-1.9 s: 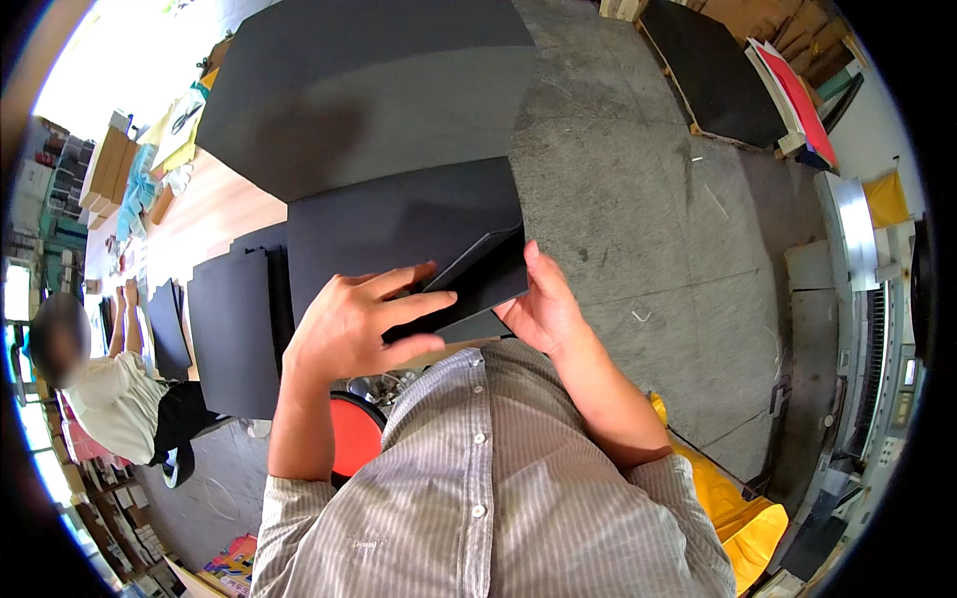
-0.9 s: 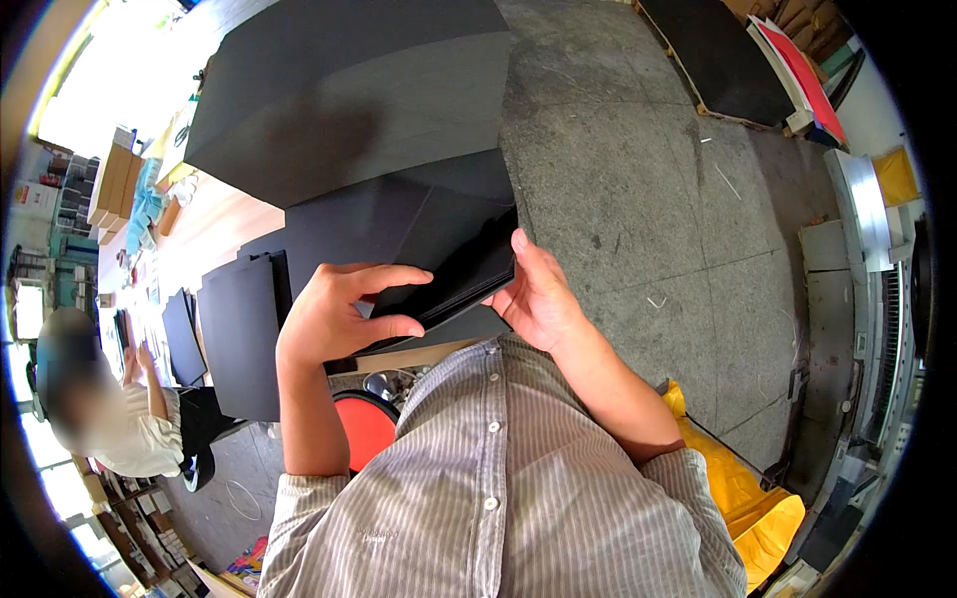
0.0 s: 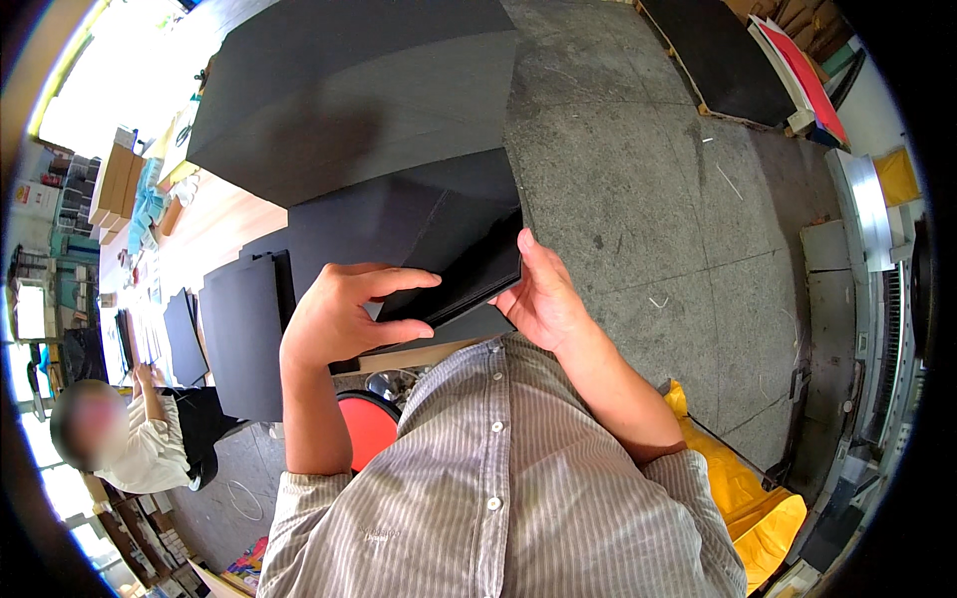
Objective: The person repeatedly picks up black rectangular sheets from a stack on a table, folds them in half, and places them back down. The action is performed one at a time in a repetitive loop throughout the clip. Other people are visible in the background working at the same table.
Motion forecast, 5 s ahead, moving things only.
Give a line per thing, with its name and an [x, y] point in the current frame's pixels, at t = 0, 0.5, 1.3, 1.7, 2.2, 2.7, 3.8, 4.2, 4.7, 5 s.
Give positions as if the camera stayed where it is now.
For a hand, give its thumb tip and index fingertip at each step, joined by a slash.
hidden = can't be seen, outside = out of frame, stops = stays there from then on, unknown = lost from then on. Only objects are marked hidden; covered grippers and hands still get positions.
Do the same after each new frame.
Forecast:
left hand: [427, 335]/[428, 280] [419, 326]/[424, 281] [431, 325]/[455, 288] [432, 331]/[440, 269] [428, 328]/[439, 269] [424, 330]/[435, 272] [425, 329]/[435, 271] [427, 328]/[436, 270] [424, 316]/[438, 270] [395, 300]/[442, 264]

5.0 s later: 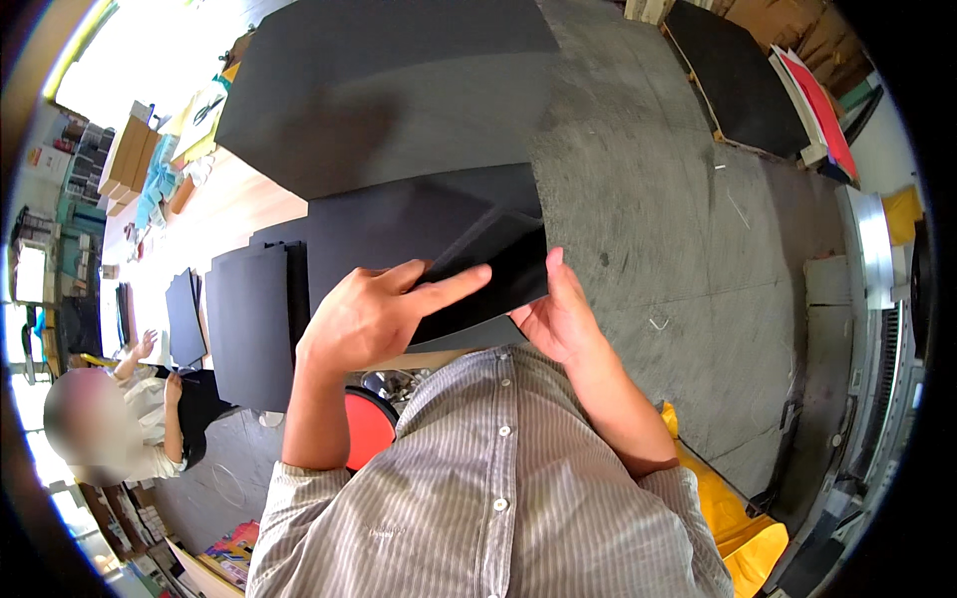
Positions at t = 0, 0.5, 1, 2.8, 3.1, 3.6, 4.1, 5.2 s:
bundle of black sheets: [426, 247] [427, 249] [427, 244] [426, 240] [428, 242] [421, 243] [416, 243] [453, 236]
left hand: [411, 303]/[462, 272] [452, 333]/[471, 281] [447, 327]/[469, 277] unknown
right hand: [560, 244]/[498, 244] [564, 241]/[498, 243] [564, 241]/[496, 250] [558, 242]/[496, 252] [559, 243]/[494, 251] [558, 244]/[500, 245] [569, 230]/[529, 254] [594, 258]/[597, 206]

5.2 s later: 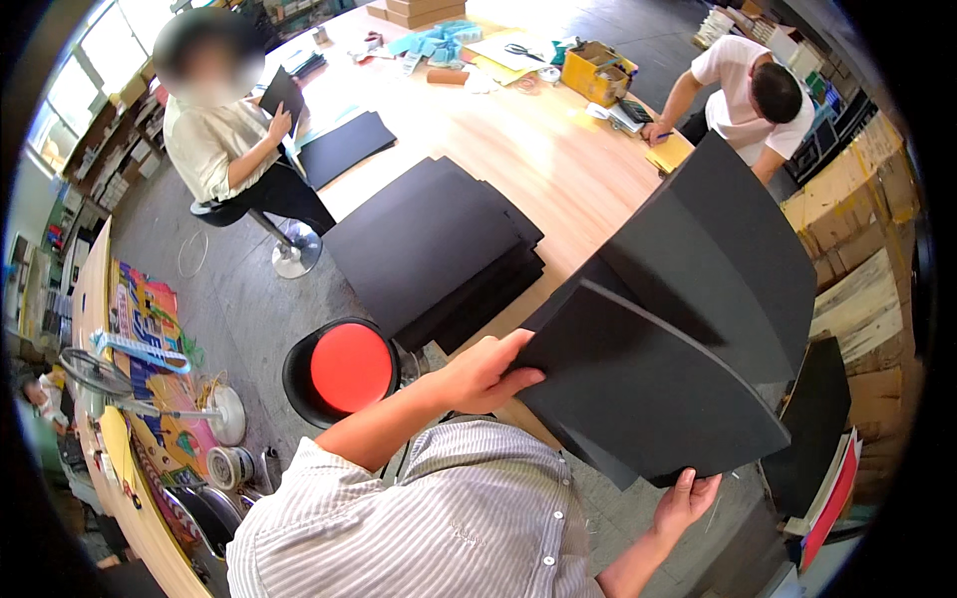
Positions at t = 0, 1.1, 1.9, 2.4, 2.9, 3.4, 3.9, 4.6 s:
bundle of black sheets: [646, 381] [403, 223] stops
bundle of black sheets: hidden [598, 368] [598, 368] [598, 368] [603, 373] [630, 381] [618, 378] [639, 383]
left hand: [535, 374]/[541, 346] [354, 256]/[352, 254] [577, 454]/[605, 438] [580, 450]/[609, 437] [523, 323]/[519, 276] [568, 412]/[587, 349] [577, 450]/[609, 437] [605, 418]/[622, 409]
right hand: [688, 470]/[712, 445] [707, 449]/[701, 434] [685, 481]/[682, 468] [668, 500]/[664, 490] [613, 479]/[655, 456] [618, 482]/[659, 458] [651, 498]/[673, 481] [668, 495]/[659, 482]

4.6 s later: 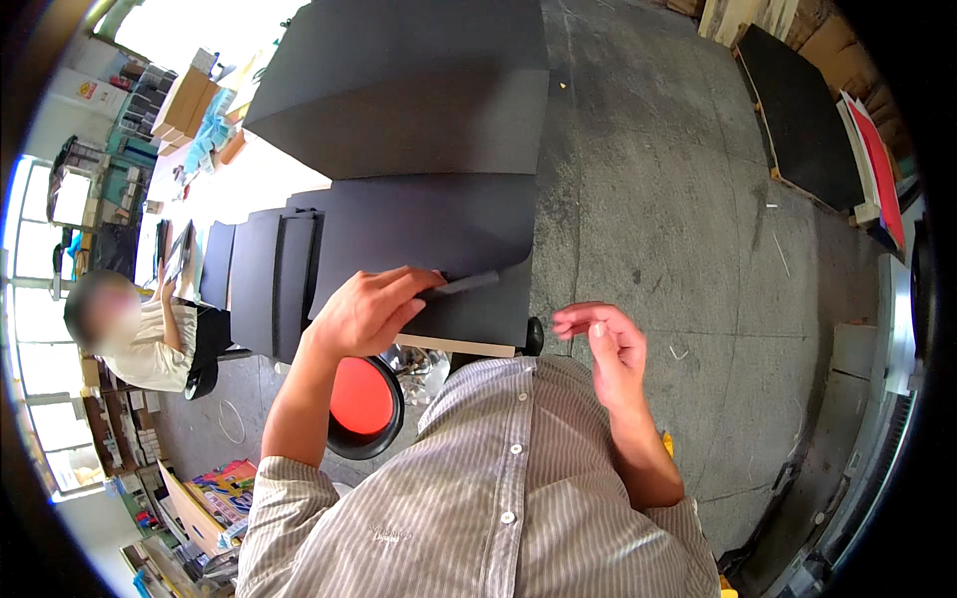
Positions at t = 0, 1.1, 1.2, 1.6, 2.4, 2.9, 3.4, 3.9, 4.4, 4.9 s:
left hand: [421, 305]/[434, 281] [428, 323]/[440, 276] [429, 322]/[439, 278] [426, 325]/[440, 277] [431, 324]/[442, 269] [431, 321]/[440, 271] [431, 314]/[440, 271] [432, 315]/[438, 274] [428, 307]/[432, 288] [427, 306]/[431, 271]
right hand: [590, 322]/[569, 313] [516, 250]/[482, 243] [516, 250]/[479, 242] [517, 249]/[478, 241] [524, 248]/[487, 236] stops

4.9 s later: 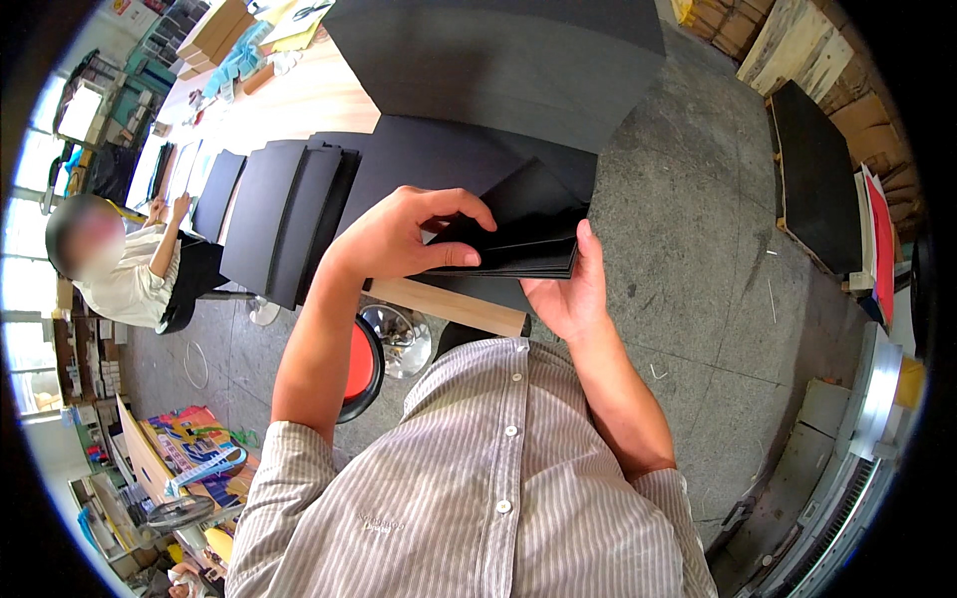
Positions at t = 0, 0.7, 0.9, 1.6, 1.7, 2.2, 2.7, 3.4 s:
left hand: [472, 260]/[482, 224] [478, 284]/[498, 224] [476, 278]/[500, 221] [476, 276]/[501, 221] [477, 276]/[501, 220] [479, 272]/[497, 224] [477, 260]/[501, 220] [475, 253]/[496, 216]

